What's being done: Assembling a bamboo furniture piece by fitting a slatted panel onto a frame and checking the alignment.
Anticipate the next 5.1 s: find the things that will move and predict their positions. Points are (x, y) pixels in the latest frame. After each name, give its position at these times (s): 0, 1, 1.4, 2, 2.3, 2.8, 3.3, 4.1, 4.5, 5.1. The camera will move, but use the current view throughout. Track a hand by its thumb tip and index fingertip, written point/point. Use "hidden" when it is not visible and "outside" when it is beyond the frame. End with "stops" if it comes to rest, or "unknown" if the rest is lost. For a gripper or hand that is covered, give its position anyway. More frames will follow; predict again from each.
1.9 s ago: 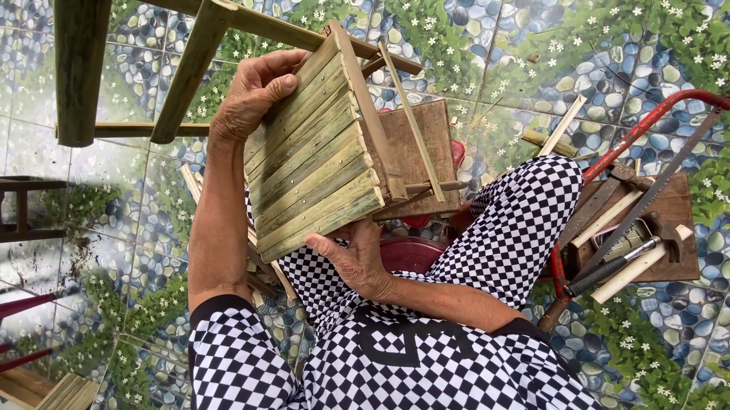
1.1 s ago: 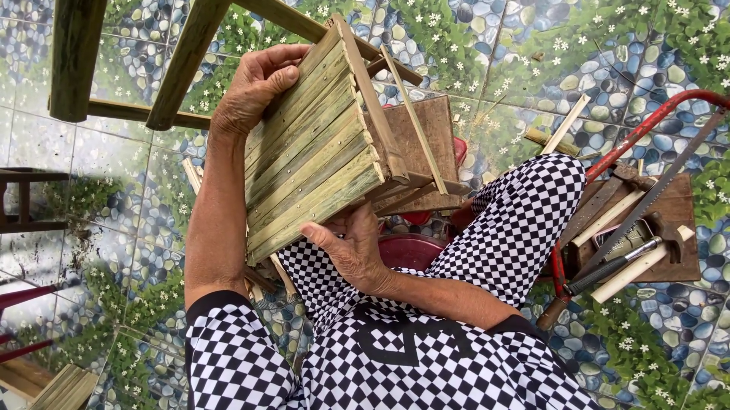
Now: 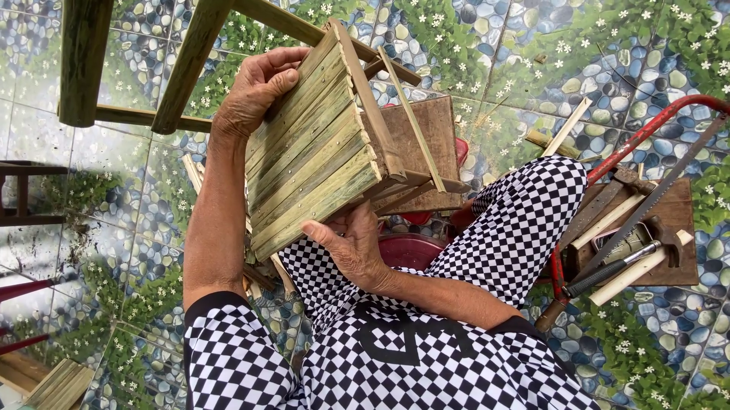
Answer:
small bamboo chair with slatted seat: (316, 146) (327, 137) (336, 133) (345, 134) (345, 131) (345, 119) (329, 110) (340, 122) (339, 124) (334, 124)
left hand: (298, 75)/(311, 55) (308, 66)/(319, 57) (310, 63)/(319, 57) (318, 70)/(324, 66) (319, 69)/(325, 65) (312, 53)/(317, 54) (296, 45)/(304, 45) (304, 51)/(312, 50) (304, 52)/(312, 50) (301, 56)/(309, 57)
right hand: (307, 222)/(332, 195) (331, 185)/(368, 185) (353, 166)/(373, 133) (367, 181)/(375, 138) (378, 166)/(380, 132) (376, 148)/(377, 114) (362, 139)/(364, 114) (382, 155)/(380, 127) (380, 154)/(376, 120) (379, 148)/(365, 120)

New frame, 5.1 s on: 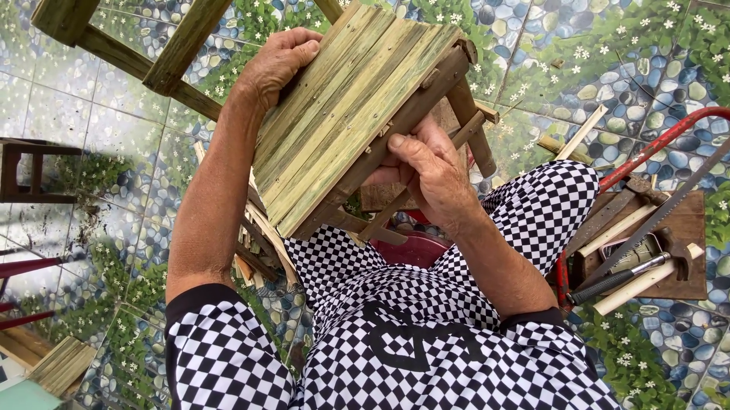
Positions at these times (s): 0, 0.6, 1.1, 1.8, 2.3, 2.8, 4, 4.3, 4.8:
small bamboo chair with slatted seat: (348, 114) (347, 114) (353, 115) (385, 114) (418, 114) (423, 100) (382, 79) (374, 85) (374, 88)
left hand: (319, 45)/(326, 47) (320, 47)/(329, 50) (321, 46)/(333, 45) (333, 34)/(335, 18) (378, 25)/(360, 39) (376, 15)/(367, 7) outside (339, 26)/(344, 15) (345, 31)/(347, 23)
right hand: (393, 138)/(379, 110) (391, 138)/(379, 112) (392, 139)/(383, 108) (423, 145)/(439, 110) (450, 148)/(488, 133) (450, 127)/(490, 95) (384, 148)/(428, 134) (368, 152)/(413, 147) (374, 156)/(414, 146)

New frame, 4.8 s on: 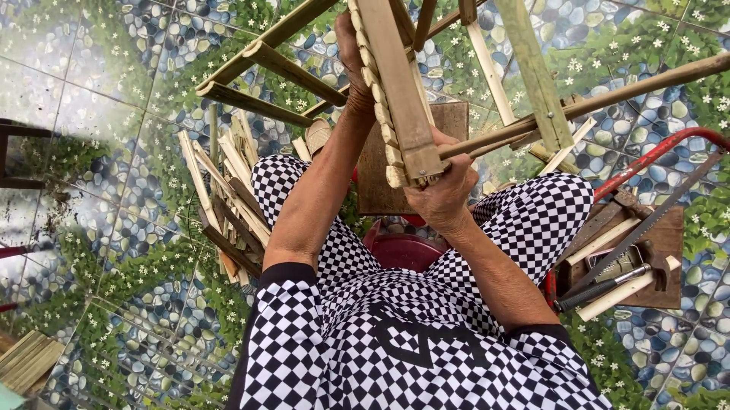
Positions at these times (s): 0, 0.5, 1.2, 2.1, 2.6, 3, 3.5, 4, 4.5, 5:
small bamboo chair with slatted seat: (394, 89) (405, 81) (411, 81) (412, 90) (411, 90) (400, 82) (389, 79) (380, 74) stops
left hand: (362, 27)/(365, 18) (363, 16)/(364, 0) (355, 4)/(378, 19) (371, 19)/(400, 22) (373, 26)/(406, 28) outside/(394, 16) (368, 6)/outside (359, 30)/outside (360, 35)/outside (353, 47)/(404, 21)
right hand: (393, 161)/(437, 154) (409, 160)/(452, 144) (400, 174)/(445, 122) (440, 135)/(429, 82) (439, 128)/(432, 66) (424, 134)/(417, 72) (416, 142)/(403, 69) (415, 167)/(411, 99) (412, 163)/(399, 104) (414, 176)/(399, 116)

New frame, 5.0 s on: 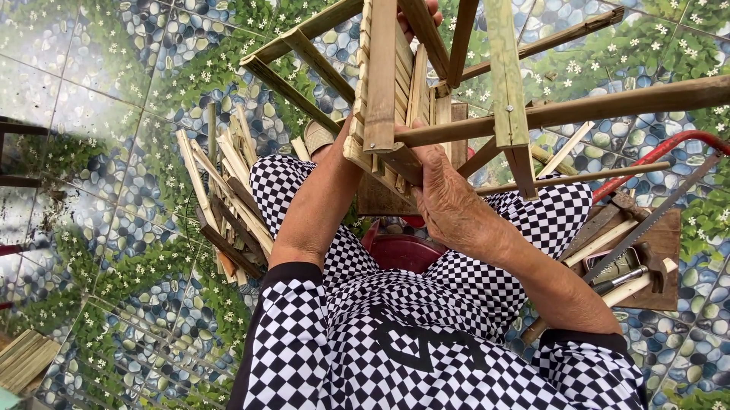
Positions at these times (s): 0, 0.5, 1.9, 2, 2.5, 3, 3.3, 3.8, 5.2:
small bamboo chair with slatted seat: (384, 89) (390, 88) (408, 96) (408, 96) (416, 97) (426, 96) (432, 97) (434, 96) (427, 99)
left hand: (355, 56)/(406, 29) (357, 38)/(413, 17) (387, 16)/(434, 10) (388, 17)/(431, 9) (384, 18)/(425, 11) (383, 31)/(404, 21) (380, 23)/(409, 29) (382, 26)/(410, 31) (380, 20)/(403, 39)
right hand: (417, 188)/(402, 129) (411, 187)/(407, 131) (426, 196)/(430, 173) (431, 198)/(438, 151) (411, 205)/(460, 146) (423, 187)/(467, 159) (426, 180)/(484, 133) (417, 188)/(486, 145) (417, 168)/(453, 131)

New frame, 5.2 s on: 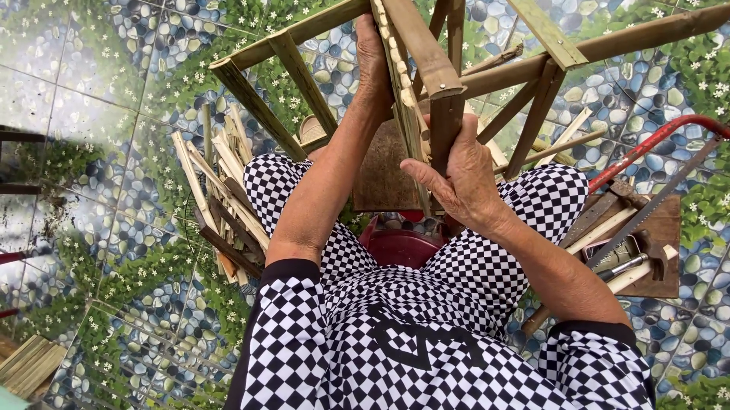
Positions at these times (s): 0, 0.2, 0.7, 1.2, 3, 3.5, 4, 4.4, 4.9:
small bamboo chair with slatted seat: (413, 91) (409, 91) (403, 91) (397, 86) (417, 81) (416, 86) (431, 106) (422, 124) (409, 139)
left hand: (364, 13)/(389, 31) (361, 14)/(390, 31) (370, 12)/(393, 24) (362, 17)/(370, 38) unknown
right hand: (404, 161)/(439, 122) (398, 156)/(437, 120) (379, 121)/(422, 86) (374, 109)/(418, 72) (481, 59)/(509, 1) (480, 92)/(473, 93) (485, 142)/(481, 135) (488, 140)/(503, 152) (463, 150)/(472, 158)

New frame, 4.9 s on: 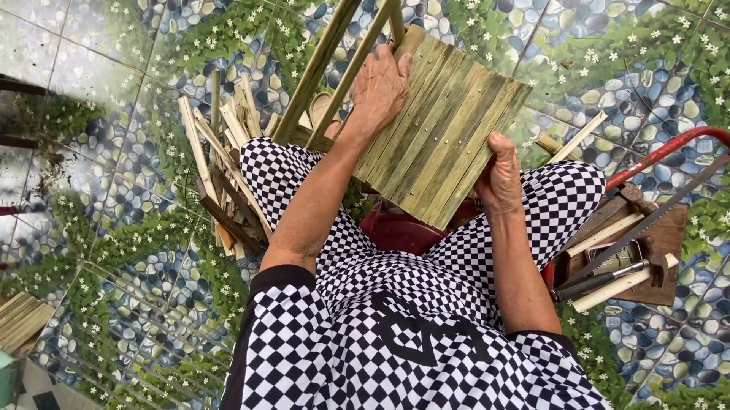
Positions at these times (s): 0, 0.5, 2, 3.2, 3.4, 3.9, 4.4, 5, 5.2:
small bamboo chair with slatted seat: (433, 125) (434, 124) (433, 131) (420, 128) (409, 122) (394, 109) (387, 100) (390, 99) (393, 98)
left hand: (404, 59)/(387, 60) (399, 80)/(369, 59) (402, 83)/(371, 71) (385, 74)/(371, 76) (371, 68)/(361, 71) (359, 49)/(352, 66) (351, 42)/(345, 61) stops
right hand: (490, 140)/(499, 150) (504, 131)/(501, 126) (484, 122)/(513, 136) (473, 114)/(509, 127) (462, 106)/(484, 110) (451, 104)/(465, 89) (441, 87)/(464, 71) (431, 88)/(476, 86) (427, 92)/(477, 82)

